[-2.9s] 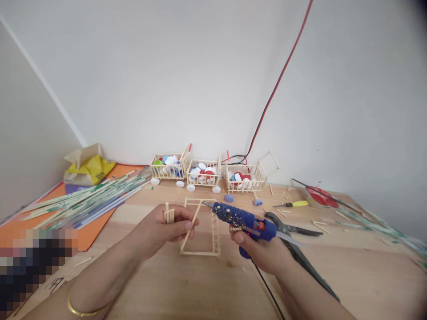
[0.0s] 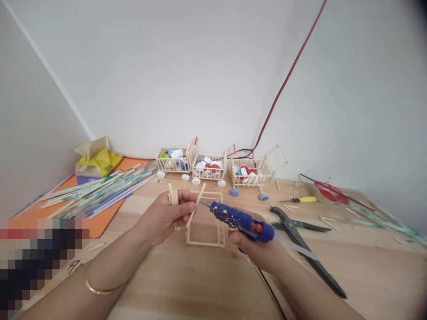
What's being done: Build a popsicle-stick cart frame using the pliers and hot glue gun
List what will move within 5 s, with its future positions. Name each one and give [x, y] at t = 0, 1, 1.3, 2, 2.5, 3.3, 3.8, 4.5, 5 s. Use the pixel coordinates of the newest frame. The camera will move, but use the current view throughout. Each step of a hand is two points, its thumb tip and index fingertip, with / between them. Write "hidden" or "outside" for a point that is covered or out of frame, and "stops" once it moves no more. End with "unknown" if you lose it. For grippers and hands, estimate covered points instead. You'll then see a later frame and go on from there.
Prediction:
blue hot glue gun: [242, 221] [233, 232] [233, 232] [250, 205] [245, 219] [243, 220] stops
bundle of short wooden sticks: [173, 197] [170, 194] [169, 194] [164, 191] [177, 203] [196, 228] [171, 195] stops
short wooden stick: [196, 204] [189, 200] [190, 200] [184, 191] [193, 194] [204, 206] [201, 194] stops
left hand: [198, 205]/[196, 202] [194, 197]/[192, 200] [193, 198]/[191, 200] [188, 194]/[187, 195] [188, 198]/[194, 197] [193, 210]/[200, 211] [182, 190]/[186, 188] [191, 195]/[190, 196] [191, 194]/[190, 195]
right hand: [228, 233]/[236, 237] [222, 247]/[234, 245] [222, 247]/[236, 247] [236, 219]/[249, 216] [253, 234]/[255, 222] [212, 207]/[209, 209] [219, 193]/[217, 196] [216, 195]/[214, 197] [215, 195]/[214, 197]

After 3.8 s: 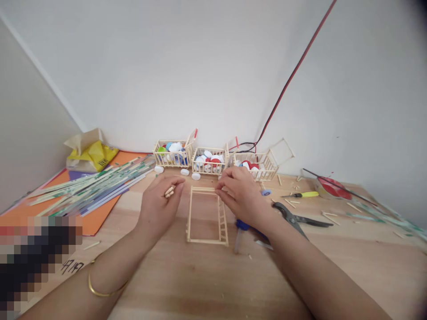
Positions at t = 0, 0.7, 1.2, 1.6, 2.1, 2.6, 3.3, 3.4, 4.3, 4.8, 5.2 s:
bundle of short wooden sticks: [169, 191] [171, 191] [172, 191] [171, 190] [174, 193] [176, 194] [174, 192] [173, 191] [192, 227] [183, 209] [172, 201]
short wooden stick: hidden hidden hidden hidden hidden hidden hidden hidden hidden [214, 204] [200, 198]
left hand: [182, 186]/[185, 184] [191, 191]/[189, 191] [191, 190]/[190, 191] [191, 190]/[188, 192] [191, 192]/[189, 191] [189, 192]/[189, 192] [189, 191]/[189, 192] [190, 190]/[189, 190] [212, 246]/[211, 246] [207, 213]/[210, 223] [202, 208]/[202, 205]
right hand: [221, 189]/[218, 192] [218, 191]/[216, 193] [216, 191]/[215, 193] [230, 184]/[225, 183] [229, 192]/[226, 193] [227, 192]/[226, 194] [227, 191]/[226, 194] [229, 190]/[227, 193] [205, 223]/[205, 219] [226, 195]/[226, 197] [252, 212]/[252, 200]

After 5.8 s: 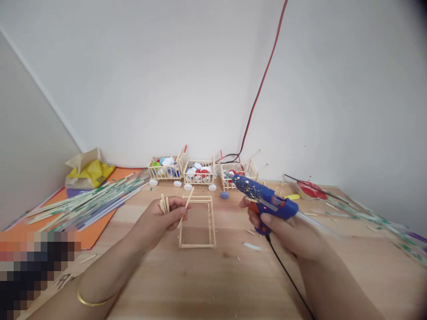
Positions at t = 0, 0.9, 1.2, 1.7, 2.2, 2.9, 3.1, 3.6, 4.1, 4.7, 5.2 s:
blue hot glue gun: [263, 196] [238, 212] [238, 211] [239, 215] [225, 231] [235, 210] [240, 212] [231, 224] stops
bundle of short wooden sticks: [165, 206] [167, 211] [168, 210] [162, 203] [159, 200] [156, 200] [154, 198] [172, 216] [185, 230] [161, 200] [164, 201]
short wooden stick: [187, 204] [190, 214] [190, 213] [183, 210] [180, 201] [178, 199] [176, 196] [190, 201] [192, 208] stops
left hand: [188, 209]/[188, 208] [191, 216]/[193, 216] [192, 216]/[193, 217] [186, 207]/[187, 209] [183, 203]/[182, 207] [179, 200]/[181, 204] [180, 199]/[180, 201] [184, 207]/[189, 205] [184, 213]/[190, 213] [178, 199]/[178, 202] [182, 203]/[180, 206]
right hand: [255, 214]/[244, 207] [229, 222]/[224, 216] [228, 221]/[229, 221] [227, 227]/[235, 228] [214, 248]/[228, 246] [229, 224]/[240, 219] [243, 224]/[247, 216] [236, 204]/[231, 197] [201, 207]/[200, 210] [207, 203]/[205, 205] [207, 204]/[205, 206]

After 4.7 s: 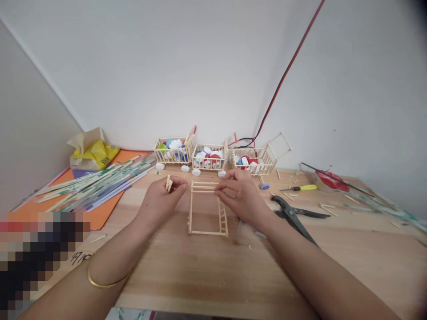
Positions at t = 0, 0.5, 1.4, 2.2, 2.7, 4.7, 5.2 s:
blue hot glue gun: [247, 214] [247, 214] [247, 214] [247, 214] [247, 214] [272, 206] [262, 212]
bundle of short wooden sticks: [169, 185] [172, 186] [174, 187] [174, 187] [169, 181] [175, 199] [177, 201]
left hand: [188, 185]/[187, 187] [192, 189]/[189, 191] [193, 191]/[191, 192] [193, 191]/[190, 194] [188, 183]/[183, 183] [205, 204]/[201, 205] [208, 209]/[203, 211]
right hand: [219, 190]/[216, 192] [218, 191]/[216, 193] [232, 189]/[229, 190] [230, 192]/[228, 195] [232, 190]/[230, 191] [262, 222]/[256, 216] [253, 226]/[257, 226]

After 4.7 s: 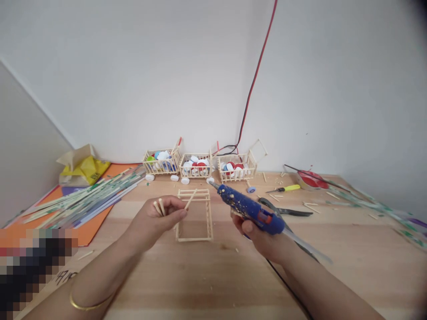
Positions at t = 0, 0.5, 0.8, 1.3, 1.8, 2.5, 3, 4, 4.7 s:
blue hot glue gun: [249, 208] [241, 215] [241, 214] [239, 214] [233, 233] [223, 237] [243, 207] hidden hidden
bundle of short wooden sticks: [159, 208] [161, 210] [161, 209] [161, 209] [155, 198] [153, 199] [152, 198] [188, 238] [157, 197]
short wooden stick: [187, 205] [190, 208] [190, 208] [189, 209] [178, 205] [177, 203] [177, 195] [195, 213] [189, 206]
left hand: [187, 211]/[186, 212] [190, 215]/[187, 218] [189, 216]/[187, 218] [189, 215]/[187, 218] [181, 202]/[178, 206] [180, 202]/[177, 207] [178, 201]/[176, 203] [186, 219]/[193, 221] [174, 197]/[173, 201]
right hand: [237, 223]/[235, 219] [229, 227]/[236, 228] [228, 226]/[242, 229] [226, 225]/[236, 227] [222, 250]/[233, 247] [211, 254]/[226, 251] [242, 220]/[247, 214] [199, 211]/[200, 215] [202, 205]/[200, 206]

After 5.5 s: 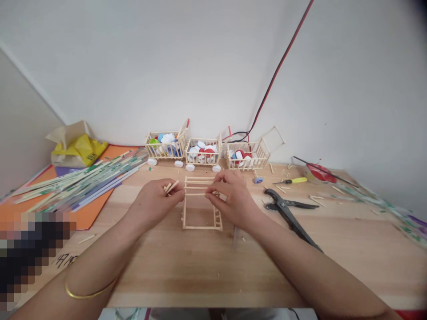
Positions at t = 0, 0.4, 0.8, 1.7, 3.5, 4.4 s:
bundle of short wooden sticks: [171, 188] [170, 187] [170, 187] [170, 186] [176, 187] [194, 231]
short wooden stick: [198, 195] [199, 194] [202, 194] [202, 195] [208, 189] [208, 189]
wooden stick cart frame: [202, 204] [202, 204] [202, 204] [202, 204] [208, 198] [210, 200]
left hand: [185, 193]/[183, 199] [183, 191]/[180, 198] [185, 193]/[179, 198] [184, 190]/[179, 196] [193, 205]/[192, 189] [217, 250]/[216, 261]
right hand: [209, 193]/[208, 195] [215, 190]/[214, 187] [224, 191]/[222, 193] [227, 188]/[225, 190] [232, 217]/[223, 198] [223, 224]/[227, 232]

